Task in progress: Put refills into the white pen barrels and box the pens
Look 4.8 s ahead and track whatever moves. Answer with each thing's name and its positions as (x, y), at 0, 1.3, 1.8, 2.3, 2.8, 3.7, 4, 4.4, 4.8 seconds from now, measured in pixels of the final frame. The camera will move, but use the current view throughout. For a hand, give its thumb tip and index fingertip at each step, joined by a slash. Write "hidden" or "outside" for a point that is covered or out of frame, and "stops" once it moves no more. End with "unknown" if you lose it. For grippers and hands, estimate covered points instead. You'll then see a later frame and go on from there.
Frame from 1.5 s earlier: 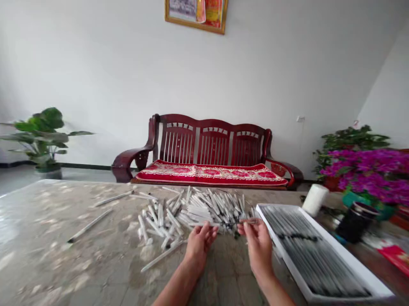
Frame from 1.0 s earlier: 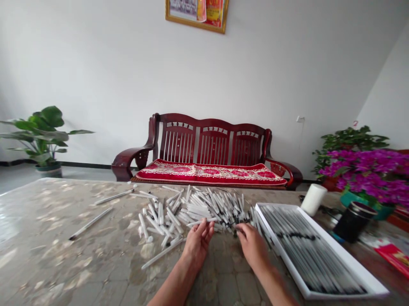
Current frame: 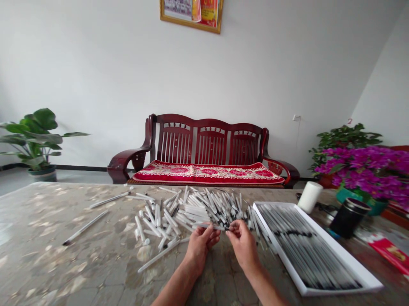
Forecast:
white pen barrel: (208, 226) (210, 230) (210, 229) (211, 231) (212, 231) (216, 235) (216, 260) (225, 258) (204, 226)
left hand: (215, 224)/(212, 226) (218, 227)/(214, 231) (219, 228)/(214, 231) (220, 229)/(216, 232) (219, 229)/(216, 232) (218, 226)/(224, 242) (225, 242)/(227, 264) (232, 244)/(230, 256) (207, 220)/(205, 220)
right hand: (228, 231)/(230, 227) (228, 230)/(225, 239) (226, 232)/(226, 238) (229, 231)/(229, 244) (228, 232)/(228, 245) (234, 228)/(236, 250) (233, 231)/(238, 251) (239, 225)/(237, 242) (231, 231)/(226, 228)

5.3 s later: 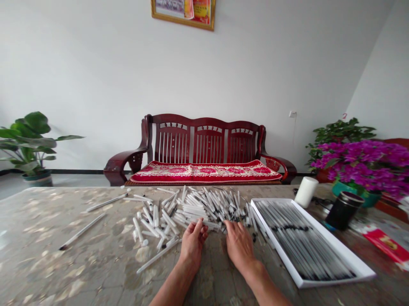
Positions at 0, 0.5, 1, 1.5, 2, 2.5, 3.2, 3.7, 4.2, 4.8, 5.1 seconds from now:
white pen barrel: (203, 224) (203, 223) (206, 224) (210, 226) (210, 225) (208, 222) (246, 224) (288, 240) hidden hidden hidden
left hand: (205, 219)/(201, 223) (204, 218)/(200, 223) (207, 219)/(203, 226) (210, 224)/(208, 226) (212, 224)/(208, 224) (208, 225)/(203, 222) (217, 228)/(212, 223) (211, 225)/(208, 223) (197, 220)/(199, 224) (202, 231)/(200, 216) (199, 222)/(198, 222)
right hand: (233, 232)/(223, 224) (227, 231)/(222, 222) (229, 225)/(232, 226) (226, 227)/(228, 228) (228, 226)/(228, 227) (226, 229)/(227, 222) (251, 207)/(248, 212) (282, 233)/(286, 239) (232, 226)/(229, 226) (219, 227)/(217, 231) (223, 224)/(218, 228)

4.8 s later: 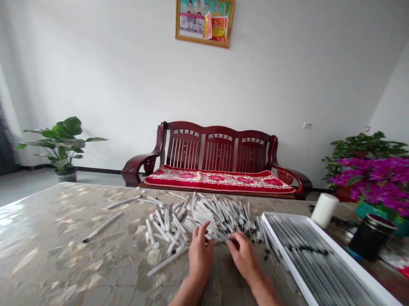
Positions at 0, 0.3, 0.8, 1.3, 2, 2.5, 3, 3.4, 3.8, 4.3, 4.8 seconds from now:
white pen barrel: hidden (202, 231) (212, 234) (207, 228) (208, 228) (209, 230) (210, 231) (207, 227) (208, 229) (212, 231) (214, 232)
thin pen refill: hidden hidden hidden (240, 231) (241, 239) (235, 230) (231, 230) hidden hidden hidden hidden
small black pen tip: hidden hidden hidden hidden hidden hidden hidden (237, 238) (235, 240) (230, 236) (228, 236)
left hand: (211, 239)/(210, 223) (209, 229)/(208, 229) (218, 229)/(219, 234) (214, 226)/(212, 225) (214, 227)/(212, 226) (216, 229)/(213, 228) (219, 230)/(215, 230) (212, 225)/(209, 226) (214, 226)/(210, 227) (217, 228)/(213, 230) (220, 229)/(216, 231)
right hand: (228, 237)/(227, 241) (233, 234)/(228, 238) (246, 251)/(239, 240) (248, 249)/(240, 241) (241, 231)/(241, 235) (243, 227)/(242, 229) (238, 228)/(236, 231) (239, 236)/(236, 235) (238, 240)/(233, 238) (230, 235)/(231, 230) (229, 236)/(231, 235)

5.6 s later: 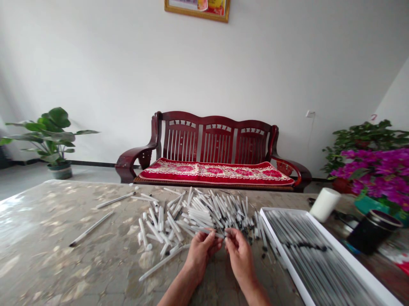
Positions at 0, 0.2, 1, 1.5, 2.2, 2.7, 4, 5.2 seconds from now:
left hand: (217, 232)/(213, 233) (217, 232)/(214, 233) (218, 233)/(215, 234) (218, 233)/(215, 234) (219, 233)/(216, 234) (218, 233)/(215, 235) (222, 239)/(220, 238) (212, 228)/(210, 233)
right hand: (227, 237)/(225, 231) (228, 238)/(225, 232) (227, 237)/(225, 242) (226, 237)/(224, 245) (229, 235)/(226, 249) (225, 237)/(225, 247) (229, 232)/(229, 251) (260, 238)/(256, 231)

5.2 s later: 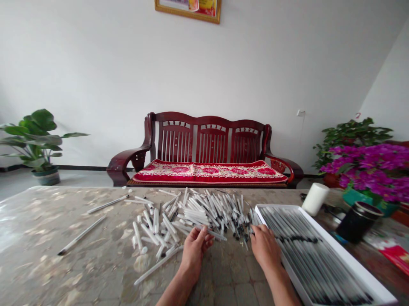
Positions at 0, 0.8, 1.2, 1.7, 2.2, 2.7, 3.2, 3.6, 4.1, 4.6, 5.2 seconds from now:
white pen barrel: (210, 232) (208, 231) (206, 229) (208, 230) (209, 231) (216, 229) (247, 213) (275, 214) (271, 224) hidden hidden
translucent pen cap: (252, 229) (251, 230) (229, 229) (227, 230) (229, 236) hidden hidden hidden hidden hidden hidden
left hand: (208, 227)/(206, 232) (206, 225)/(203, 231) (204, 224)/(201, 229) (206, 226)/(203, 229) (208, 231)/(205, 231) (211, 232)/(209, 231) (217, 236)/(213, 232) (218, 237)/(214, 235) (215, 234)/(212, 232) (205, 229)/(205, 230) (211, 230)/(213, 230)
right hand: (255, 234)/(251, 228) (257, 238)/(252, 236) (230, 227)/(230, 224) (226, 231)/(226, 229) (224, 234)/(227, 234) (220, 232)/(219, 231) (248, 209)/(247, 209) (270, 204)/(270, 209) (264, 215)/(266, 220) (222, 221)/(220, 220) (217, 240)/(216, 244)

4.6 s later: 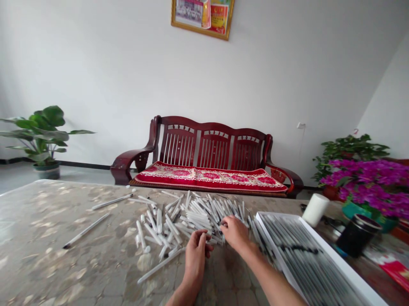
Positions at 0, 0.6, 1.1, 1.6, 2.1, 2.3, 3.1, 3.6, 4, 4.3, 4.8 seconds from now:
white pen barrel: hidden hidden hidden hidden (205, 234) (201, 232) (196, 232) (196, 232) (219, 244) (217, 242) (204, 234)
thin pen refill: hidden hidden hidden hidden hidden hidden (227, 246) (227, 245) (235, 256) (238, 234) (242, 245)
left hand: (208, 231)/(207, 233) (215, 233)/(215, 234) (209, 231)/(206, 224) (215, 236)/(213, 225) (211, 233)/(210, 230) (202, 226)/(205, 228) (192, 230)/(195, 230) (196, 229)/(198, 230) (218, 234)/(217, 241) (217, 235)/(215, 238) (207, 234)/(205, 235)
right hand: (224, 226)/(222, 225) (219, 244)/(217, 249) (238, 235)/(236, 234) (238, 231)/(233, 232) (243, 245)/(240, 243) (246, 245)/(245, 245) (241, 252)/(245, 260) (242, 251)/(246, 259) (232, 254)/(238, 264) (241, 239)/(240, 250) (247, 251)/(243, 252)

